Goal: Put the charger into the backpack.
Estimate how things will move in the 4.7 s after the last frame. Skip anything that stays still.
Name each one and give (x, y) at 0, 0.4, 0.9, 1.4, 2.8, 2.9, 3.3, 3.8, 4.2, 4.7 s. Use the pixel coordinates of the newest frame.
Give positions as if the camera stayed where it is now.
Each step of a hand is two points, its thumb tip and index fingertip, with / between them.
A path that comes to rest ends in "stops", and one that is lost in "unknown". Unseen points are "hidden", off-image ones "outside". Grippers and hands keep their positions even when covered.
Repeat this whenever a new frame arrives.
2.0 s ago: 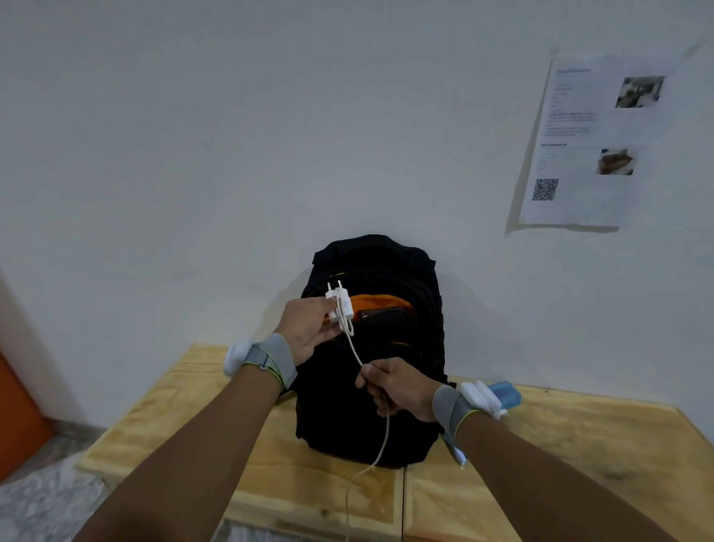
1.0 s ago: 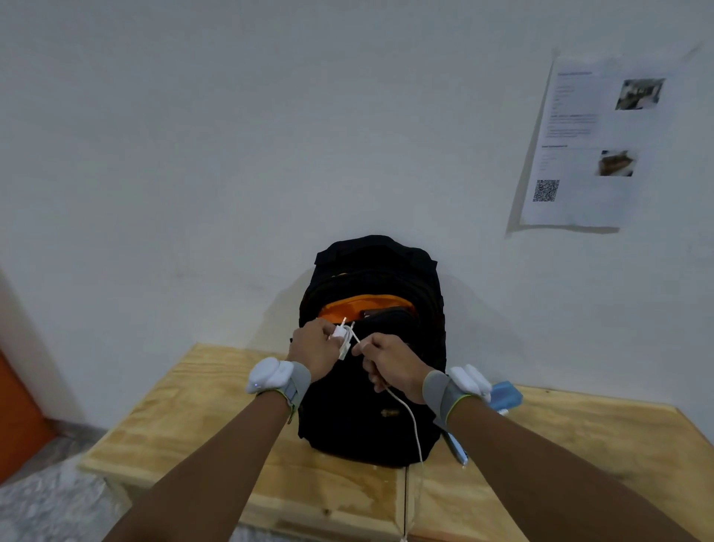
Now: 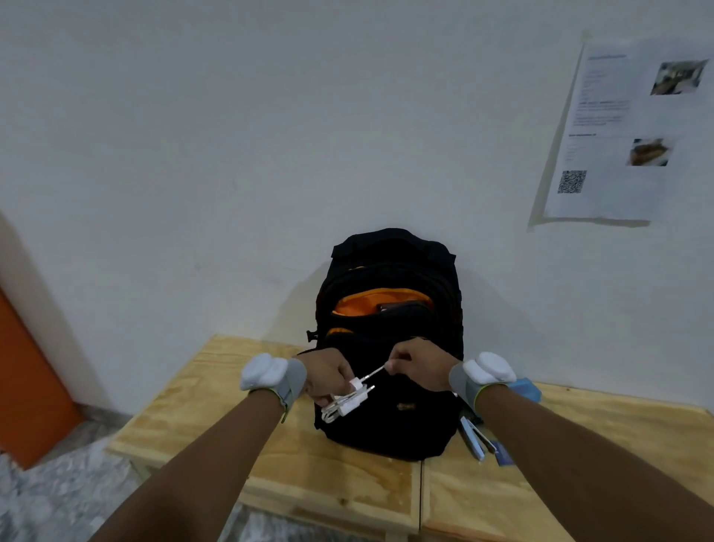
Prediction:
white charger with cable: (350, 399) (352, 340) (343, 322) (359, 377) (377, 286) (369, 289) (351, 312) (353, 317) (360, 316) (360, 316)
black backpack with orange lining: (388, 342) (388, 342) (388, 342) (388, 342) (389, 341) (388, 342) (393, 338) (393, 337) (388, 325) (388, 325)
left hand: (352, 384)/(352, 386) (347, 331)/(342, 343) (336, 320)/(342, 323) (360, 361)/(362, 363) (337, 308)/(349, 298) (328, 325)/(340, 306) (327, 315)/(336, 312) (330, 313)/(339, 309) (306, 318)/(317, 313) (393, 392)/(405, 397)
right hand: (385, 361)/(389, 372) (373, 348)/(367, 368) (358, 377)/(355, 401) (389, 353)/(390, 362) (379, 289)/(379, 270) (373, 291)/(369, 276) (356, 304)/(356, 311) (355, 311)/(365, 304) (374, 270)/(378, 284) (473, 322)/(471, 338)

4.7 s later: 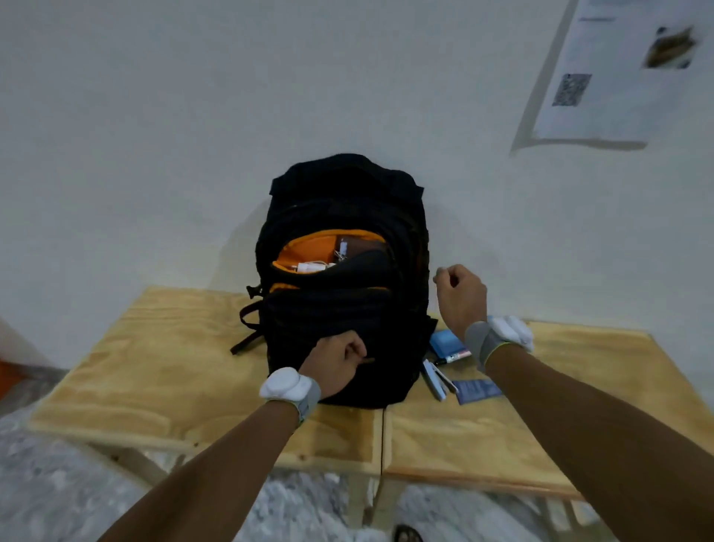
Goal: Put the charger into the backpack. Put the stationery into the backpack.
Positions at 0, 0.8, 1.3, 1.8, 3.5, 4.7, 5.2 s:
light blue stapler: (437, 379) (437, 379) (450, 383) (454, 348) hidden hidden hidden
white marker with black cap: (454, 358) (454, 358) (457, 361) (479, 329) (309, 296) hidden hidden
left hand: (352, 352)/(364, 358) (439, 382)/(442, 364) (429, 374)/(433, 365) (450, 355)/(441, 344) (303, 348)/(308, 349) (312, 355)/(304, 368) (407, 282)/(410, 288)
right hand: (442, 270)/(439, 287) (481, 365)/(467, 353) (468, 362)/(462, 353) (487, 343)/(487, 345) (316, 305)/(302, 304) (331, 332)/(339, 337) (468, 288)/(450, 290)

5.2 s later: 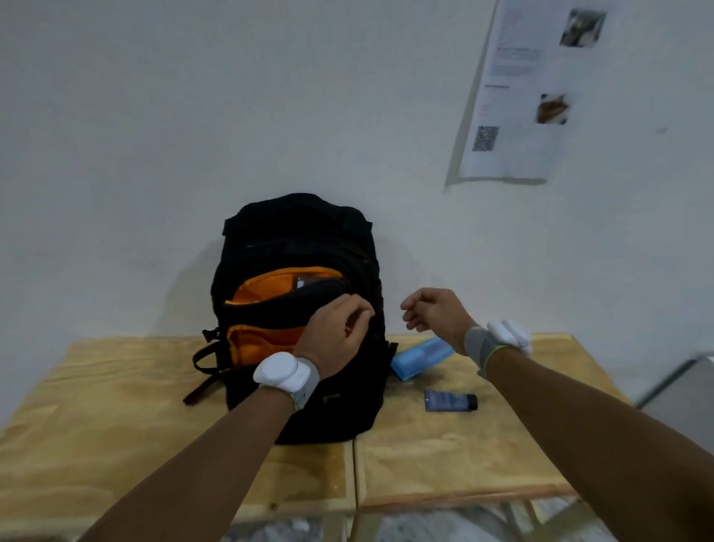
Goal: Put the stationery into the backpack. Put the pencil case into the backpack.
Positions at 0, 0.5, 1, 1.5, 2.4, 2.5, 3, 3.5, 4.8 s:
gray-blue tube with black cap: (450, 401) (450, 401) (445, 395) (431, 353) (280, 343) (286, 358) hidden hidden hidden
left hand: (368, 311)/(371, 316) (434, 380)/(427, 360) (431, 400)/(427, 384) (418, 347)/(415, 349) (261, 354)/(265, 351) (260, 361)/(263, 361) (267, 371)/(270, 378) (345, 315)/(336, 334) (430, 341)/(425, 333)
right hand: (422, 311)/(407, 314) (467, 382)/(459, 372) (459, 402)/(449, 389) (434, 362)/(429, 350) (300, 342)/(285, 331) (309, 345)/(292, 343) (312, 365)/(315, 361) (395, 315)/(383, 308) (439, 356)/(429, 340)

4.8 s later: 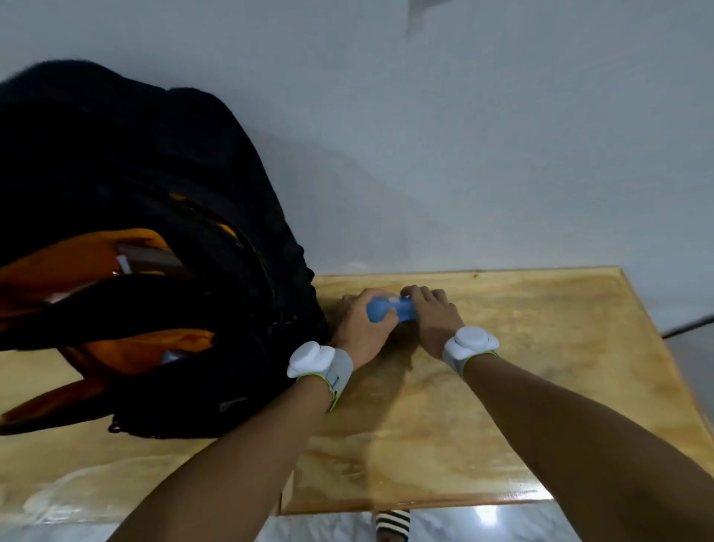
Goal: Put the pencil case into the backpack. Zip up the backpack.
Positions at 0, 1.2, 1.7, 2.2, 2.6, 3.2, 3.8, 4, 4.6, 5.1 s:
black backpack with orange lining: (151, 268) (171, 310) (175, 306) (179, 305) (187, 296) (180, 293) (181, 291) (175, 295) stops
translucent blue pencil case: (392, 308) outside (105, 360) (141, 368) hidden hidden hidden hidden hidden hidden
left hand: (393, 311)/(390, 296) (81, 437)/(103, 412) (76, 434)/(101, 405) (77, 438)/(93, 418) (171, 373)/(178, 347) (228, 342)/(228, 322) (207, 328)/(203, 315) (218, 332)/(197, 338) (151, 320)/(148, 331) (133, 321)/(127, 339)
right hand: (413, 320)/(403, 295) outside (146, 375)/(127, 328) (177, 362)/(193, 353) (233, 365)/(230, 327) (230, 327)/(226, 314) (245, 348)/(249, 351) (211, 370)/(233, 351) (228, 346)/(239, 338) (211, 356)/(225, 336)

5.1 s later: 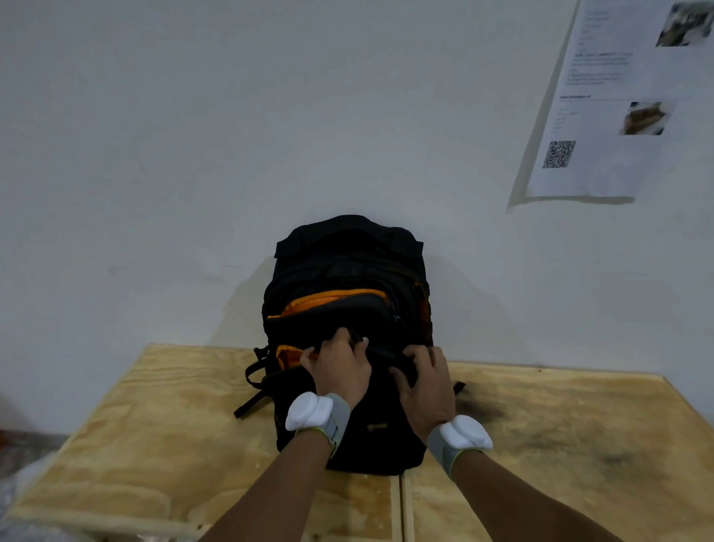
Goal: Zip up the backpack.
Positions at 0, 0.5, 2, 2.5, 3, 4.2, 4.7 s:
left hand: (361, 338)/(355, 349) (353, 339)/(347, 353) (267, 364)/(274, 364) (277, 379)/(279, 387) (286, 323)/(271, 297) (407, 297)/(403, 303) (356, 270)/(353, 289)
right hand: (394, 370)/(403, 359) (379, 355)/(385, 352) (318, 358)/(317, 356) (322, 360)/(322, 357) (386, 317)/(387, 311) (403, 322)/(405, 320) (397, 319)/(406, 322)

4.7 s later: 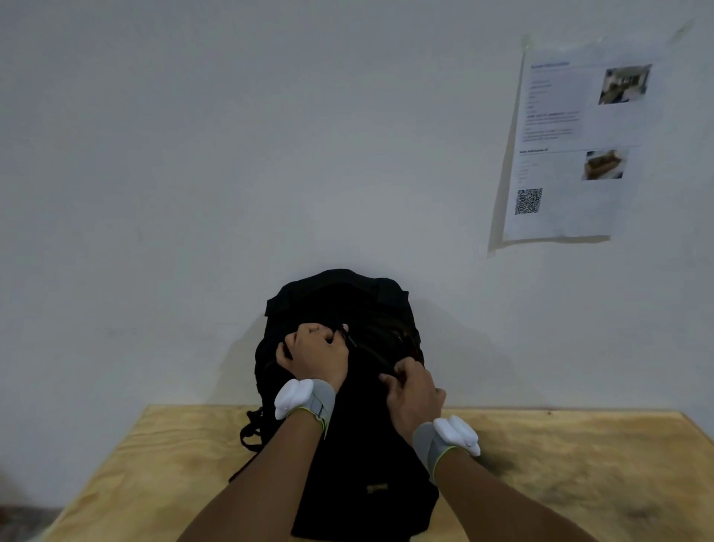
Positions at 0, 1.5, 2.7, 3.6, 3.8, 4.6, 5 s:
black backpack with orange lining: (348, 402) (357, 408) (357, 388) (364, 392) stops
left hand: (341, 324)/(340, 344) (268, 374)/(257, 373) (413, 353)/(412, 345) (411, 348)/(416, 356) (425, 367)/(424, 358) (376, 299)/(367, 311) (317, 292)/(322, 308)
right hand: (386, 372)/(395, 375) (412, 356)/(408, 355) (418, 382)/(410, 353) (423, 386)/(419, 385) (434, 347)/(436, 355) (417, 365)/(424, 370) (411, 354)/(413, 352)

